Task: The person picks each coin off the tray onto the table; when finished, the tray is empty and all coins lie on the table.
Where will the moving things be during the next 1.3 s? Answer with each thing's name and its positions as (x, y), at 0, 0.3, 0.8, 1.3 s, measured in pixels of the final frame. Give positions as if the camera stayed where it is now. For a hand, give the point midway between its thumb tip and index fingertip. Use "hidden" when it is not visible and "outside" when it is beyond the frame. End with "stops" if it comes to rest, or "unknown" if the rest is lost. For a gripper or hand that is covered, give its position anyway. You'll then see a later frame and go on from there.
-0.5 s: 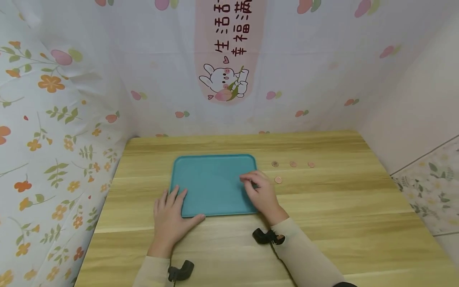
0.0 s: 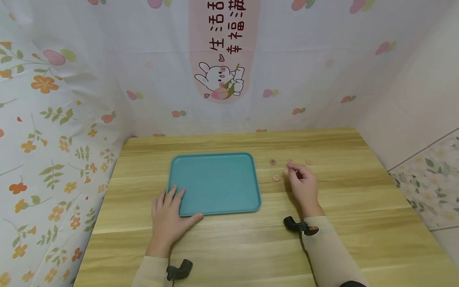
small copper coin: (290, 167) (290, 172) (293, 177) (294, 177)
right hand: (291, 168) (295, 170) (297, 177) (297, 176)

